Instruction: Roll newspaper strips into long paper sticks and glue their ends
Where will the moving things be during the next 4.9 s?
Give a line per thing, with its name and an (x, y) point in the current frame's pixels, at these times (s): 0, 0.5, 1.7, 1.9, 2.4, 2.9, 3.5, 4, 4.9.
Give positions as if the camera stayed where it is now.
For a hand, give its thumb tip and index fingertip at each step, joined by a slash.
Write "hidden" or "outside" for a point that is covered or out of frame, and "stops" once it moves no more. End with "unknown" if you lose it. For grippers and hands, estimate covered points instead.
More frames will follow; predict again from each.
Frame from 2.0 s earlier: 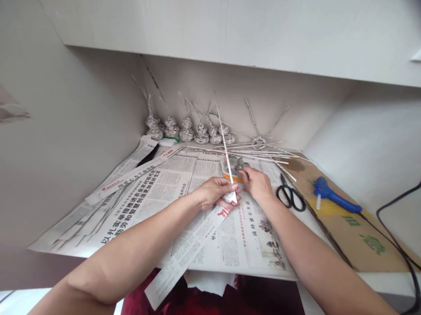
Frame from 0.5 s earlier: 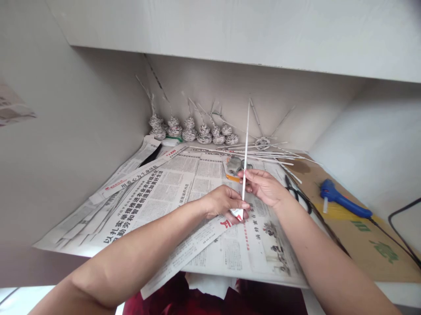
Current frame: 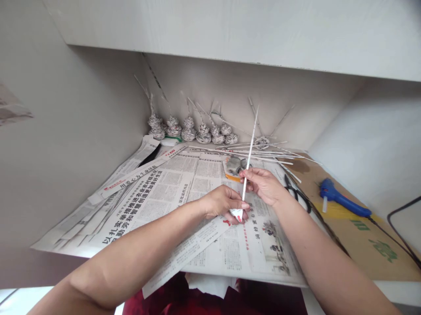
newspaper strip rolled into a stick: (245, 181) (246, 178) (248, 175) (249, 174) (250, 171) (253, 167) (256, 163) (258, 158) (263, 152)
right hand: (244, 172)/(242, 174) (246, 172)/(242, 174) (248, 170)/(245, 173) (250, 168)/(245, 170) (248, 173)/(243, 175) (250, 171)/(246, 173) (251, 171)/(246, 174) (253, 169)/(248, 173) (254, 168)/(251, 171)

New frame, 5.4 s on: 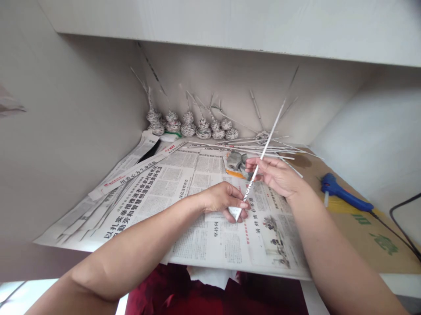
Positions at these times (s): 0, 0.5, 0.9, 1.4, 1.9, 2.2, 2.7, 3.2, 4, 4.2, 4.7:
newspaper strip rolled into a stick: (268, 143) (271, 140) (271, 140) (277, 138) (286, 133) (286, 133) (311, 143) (295, 168) (266, 197) (267, 203) (261, 224)
left hand: (251, 207)/(250, 210) (251, 207)/(251, 208) (251, 207)/(251, 207) (250, 208)/(250, 205) (240, 198)/(241, 192) (237, 197)/(236, 190) (223, 173)/(219, 169) (211, 150)/(208, 150) (189, 141)/(192, 145) (189, 140)/(192, 144) (189, 138)/(191, 143)
right hand: (258, 161)/(251, 163) (257, 162)/(254, 166) (260, 159)/(257, 163) (260, 159)/(256, 162) (259, 161)/(254, 163) (259, 156)/(258, 163) (259, 156)/(261, 161) (250, 158)/(252, 163) (233, 177)/(230, 176) (231, 180)/(228, 182) (223, 185)/(221, 194)

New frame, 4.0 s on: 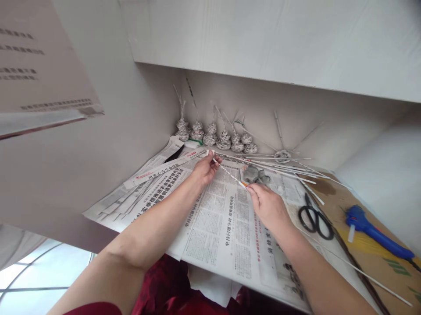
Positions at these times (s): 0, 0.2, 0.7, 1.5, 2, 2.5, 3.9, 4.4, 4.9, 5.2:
newspaper strip rolled into a stick: (283, 217) (283, 223) (276, 243) (282, 258) (276, 258) (271, 259) (273, 263) (273, 267) (280, 269) (264, 256)
left hand: (212, 151)/(215, 155) (212, 150)/(215, 154) (213, 148)/(214, 153) (222, 154)/(225, 157) (227, 159)/(230, 163) (230, 160)/(232, 165) (226, 158)/(231, 161) (225, 155)/(228, 161) (225, 157)/(231, 162) (228, 159)/(232, 165)
right hand: (250, 190)/(246, 189) (247, 193)/(244, 194) (241, 197)/(237, 205) (249, 213)/(249, 220) (243, 214)/(247, 221) (241, 205)/(243, 214) (247, 212)/(247, 222) (251, 227)/(253, 238) (255, 228)/(251, 235) (245, 202)/(245, 214)

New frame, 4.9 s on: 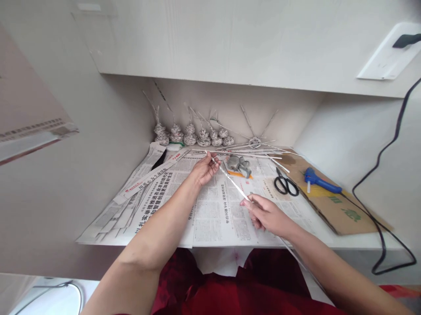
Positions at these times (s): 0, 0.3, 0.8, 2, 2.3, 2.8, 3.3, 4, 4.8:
newspaper strip rolled into a stick: (267, 223) (255, 219) (254, 217) (255, 216) (251, 217) (255, 218) (257, 219) (258, 219) (260, 218)
right hand: (245, 200)/(243, 207) (233, 185)/(235, 194) (228, 178)/(231, 189) unknown

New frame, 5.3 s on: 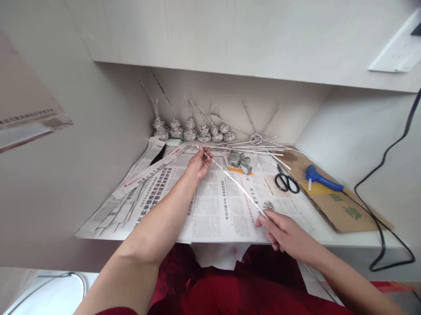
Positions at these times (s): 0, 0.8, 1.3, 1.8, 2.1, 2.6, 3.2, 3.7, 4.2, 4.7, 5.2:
newspaper strip rolled into a stick: (262, 212) (257, 207) (261, 214) (252, 211) (255, 210) (253, 211) (249, 211) (254, 210) (254, 210) (250, 210) (252, 206)
left hand: (201, 146)/(207, 148) (201, 147)/(207, 149) (207, 148)/(212, 151) (210, 148)/(214, 152) (210, 149)/(215, 153) (212, 148)/(217, 152) (214, 150)/(219, 154) (213, 149)/(219, 152) (217, 153)/(221, 153) (221, 155)/(226, 156) (223, 158)/(227, 156)
right hand: (262, 215)/(261, 227) (253, 204)/(250, 212) (250, 194)/(242, 204) (236, 189)/(234, 198) (236, 190)/(237, 198) (230, 177)/(229, 187) (222, 169)/(223, 178) (227, 172)/(229, 182) (226, 170)/(226, 178) (224, 170)/(226, 179) (229, 166)/(231, 177)

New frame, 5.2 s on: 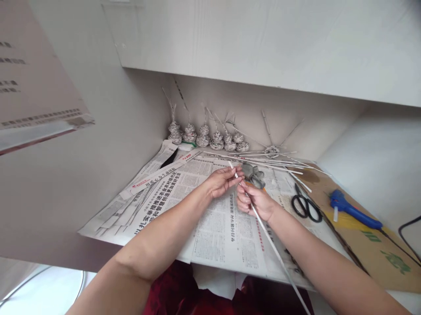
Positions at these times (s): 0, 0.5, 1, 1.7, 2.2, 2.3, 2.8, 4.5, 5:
newspaper strip rolled into a stick: (264, 232) (264, 227) (269, 229) (266, 234) (274, 246) (274, 246) (275, 248) (277, 254) (277, 256)
blue hot glue gun: (350, 209) (350, 209) (350, 209) (350, 209) (350, 209) (350, 209) (350, 209) hidden (281, 206)
left hand: (235, 171)/(240, 170) (237, 172)/(241, 171) (238, 172)/(241, 171) (242, 179)/(245, 175) (254, 189)/(255, 188) (253, 188)/(253, 187) (251, 187)/(252, 185) (253, 186)/(249, 181) (258, 189)/(252, 183)
right hand: (241, 182)/(242, 193) (242, 185)/(241, 195) (244, 184)/(242, 195) (249, 181)/(249, 186) (252, 182)/(252, 185) (251, 183)/(252, 185) (251, 179)/(251, 184) unknown

